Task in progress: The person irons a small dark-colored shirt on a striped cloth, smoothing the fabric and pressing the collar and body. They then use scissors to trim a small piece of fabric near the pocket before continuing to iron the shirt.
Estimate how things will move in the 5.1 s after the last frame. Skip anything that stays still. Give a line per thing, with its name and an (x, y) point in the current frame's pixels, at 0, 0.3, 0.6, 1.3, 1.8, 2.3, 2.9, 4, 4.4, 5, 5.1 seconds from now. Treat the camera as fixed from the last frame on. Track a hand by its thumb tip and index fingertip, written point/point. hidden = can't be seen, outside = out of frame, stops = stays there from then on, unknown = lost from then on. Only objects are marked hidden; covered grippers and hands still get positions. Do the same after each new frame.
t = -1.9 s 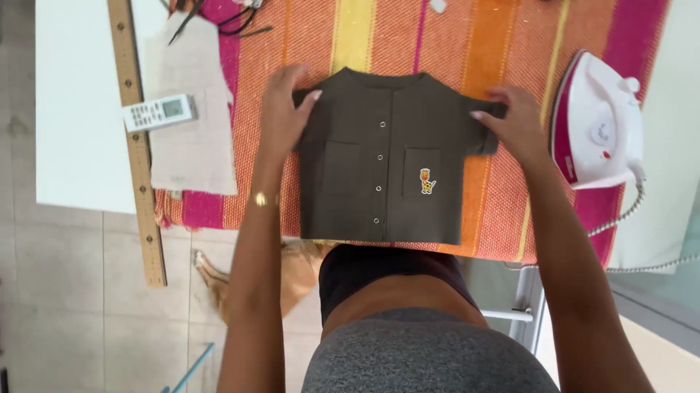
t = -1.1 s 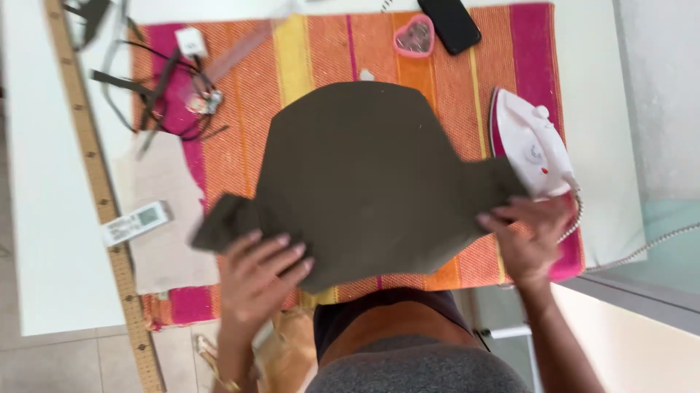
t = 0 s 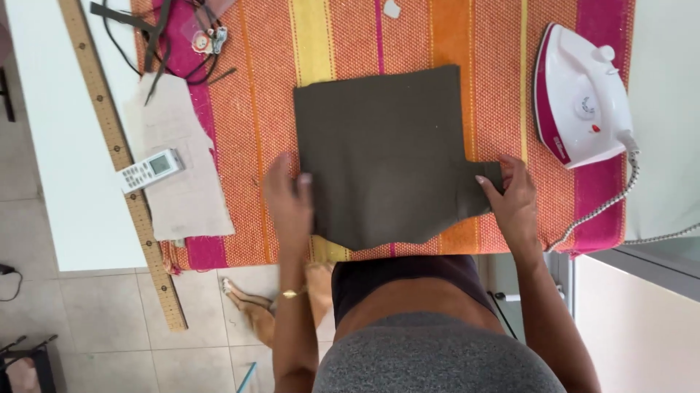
small dark olive shirt: (383, 158) (386, 162) (381, 161) (381, 161) (381, 161) (381, 161) (381, 161) (381, 161) (377, 166) (395, 186) (399, 169)
left hand: (306, 177)/(287, 155) (295, 204)/(275, 193) (314, 194)/(284, 174) (405, 237)/(412, 213) (400, 247)/(411, 229) (396, 250)/(408, 239) (342, 176)/(338, 179) (276, 216)/(272, 215) (318, 227)/(333, 250) (250, 145)/(286, 136) (291, 104)/(326, 86)
right hand: (479, 180)/(502, 156) (485, 194)/(506, 172) (413, 189)/(415, 178) (443, 131)/(448, 130) (415, 89)/(419, 86) (407, 109)/(409, 112) (457, 227)/(458, 221) (507, 190)/(516, 181) (489, 205)/(491, 179) (676, 235)/(594, 186) (596, 166)/(551, 140)

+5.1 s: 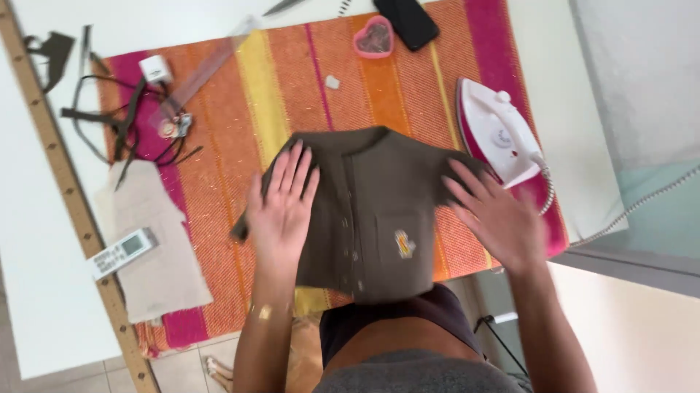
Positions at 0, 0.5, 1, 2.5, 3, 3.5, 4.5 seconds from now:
small dark olive shirt: (361, 213) (353, 202) stops
white and magenta iron: (498, 133) (499, 134) (503, 132) (504, 128) (504, 132) (505, 52) (527, 65)
left hand: (256, 172)/(285, 153) (337, 227)/(329, 206) (266, 245)/(249, 232) (278, 243)/(266, 228) (277, 240)/(265, 226) (277, 232)/(259, 218) (270, 197)/(273, 201)
right hand: (515, 184)/(477, 169) (507, 126)/(515, 129) (507, 129)/(530, 96) (507, 124)/(516, 89) (500, 117)/(519, 109) (530, 57)/(524, 54) (436, 170)/(452, 147)

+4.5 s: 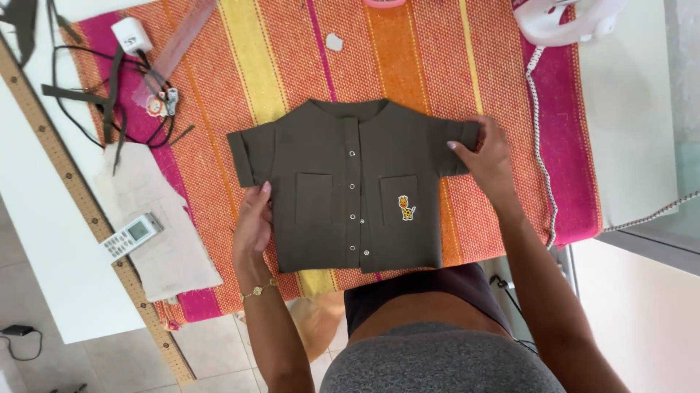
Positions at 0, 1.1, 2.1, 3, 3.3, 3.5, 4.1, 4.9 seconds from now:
small dark olive shirt: (355, 186) (368, 144) (363, 145) (364, 142) (365, 138) (366, 139) (368, 142) (383, 149)
left hand: (267, 181)/(270, 184) (323, 246)/(294, 217) (354, 193)/(331, 153) (370, 188)/(386, 146) (399, 184)/(399, 153) (352, 195)/(333, 168) (300, 186)/(286, 176) (389, 81)/(380, 65)
right hand: (451, 145)/(472, 118) (406, 186)/(414, 164) (360, 104)/(353, 81) (359, 107)/(362, 103) (363, 99)/(368, 95) (363, 101)/(370, 98) (454, 159)/(460, 160) (416, 224)/(410, 206)

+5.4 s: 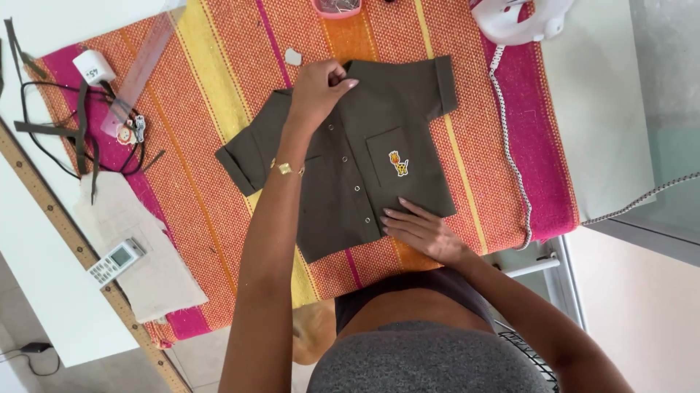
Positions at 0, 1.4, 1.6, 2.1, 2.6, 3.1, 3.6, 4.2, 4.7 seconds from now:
left hand: (358, 80)/(343, 88) (434, 138)/(422, 98) (442, 183)/(441, 152) (319, 220)/(300, 193) (309, 232)/(292, 221) (323, 259)/(293, 230) (320, 245)/(316, 225) (351, 230)/(351, 206) (368, 238)/(372, 231)
right hand: (398, 236)/(384, 228) (417, 222)/(437, 185) (440, 220)/(442, 192) (440, 198)/(442, 172) (442, 186)/(451, 167) (399, 218)/(402, 203) (373, 213)/(386, 212) (370, 200)/(365, 198) (376, 208)/(377, 207)

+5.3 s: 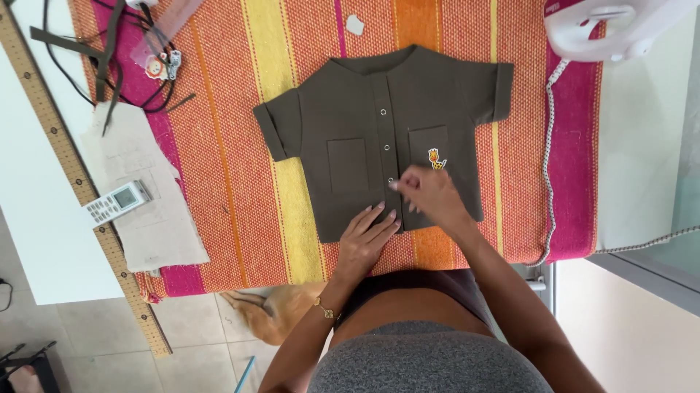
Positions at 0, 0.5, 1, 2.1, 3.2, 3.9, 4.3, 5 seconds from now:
left hand: (390, 228)/(400, 221) (392, 228)/(400, 222) (400, 234)/(400, 223) (396, 198)/(398, 170) (397, 190)/(400, 159) (279, 146)/(274, 127) (267, 137)/(260, 119) outside
right hand: (397, 189)/(402, 193) (392, 115)/(399, 118) (413, 220)/(398, 210) (416, 225)/(399, 211) (406, 123)/(417, 114) (434, 183)/(431, 174) (442, 191)/(438, 182) (460, 194)/(458, 205)

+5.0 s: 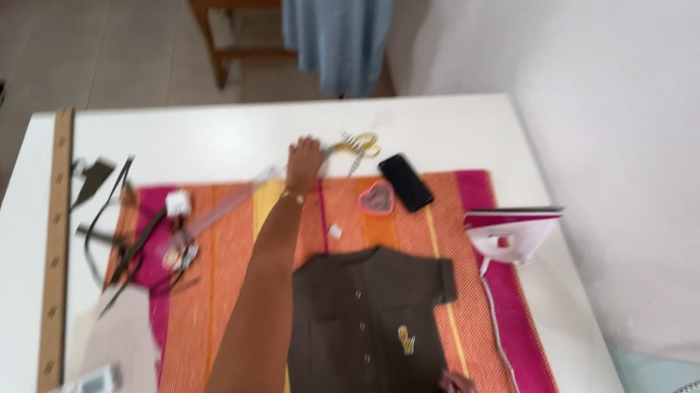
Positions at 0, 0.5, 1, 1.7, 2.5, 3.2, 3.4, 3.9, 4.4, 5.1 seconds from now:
gold-handled scissors: (346, 146) (360, 173) outside (441, 379) (437, 372) (431, 373) (431, 372) (434, 368) (460, 340) hidden
left hand: (324, 154)/(318, 142) (315, 183)/(315, 183) outside (384, 309)/(384, 308) (385, 307)/(386, 309) (383, 307)/(390, 306) (384, 306)/(390, 306) (383, 306)/(388, 305) (438, 390)/(439, 358) outside
right hand: (442, 367)/(442, 380) (470, 375)/(461, 369) outside outside (459, 386)/outside (455, 385)/outside (454, 384)/outside (455, 384)/outside (466, 375)/(452, 370) (363, 239)/(353, 219)

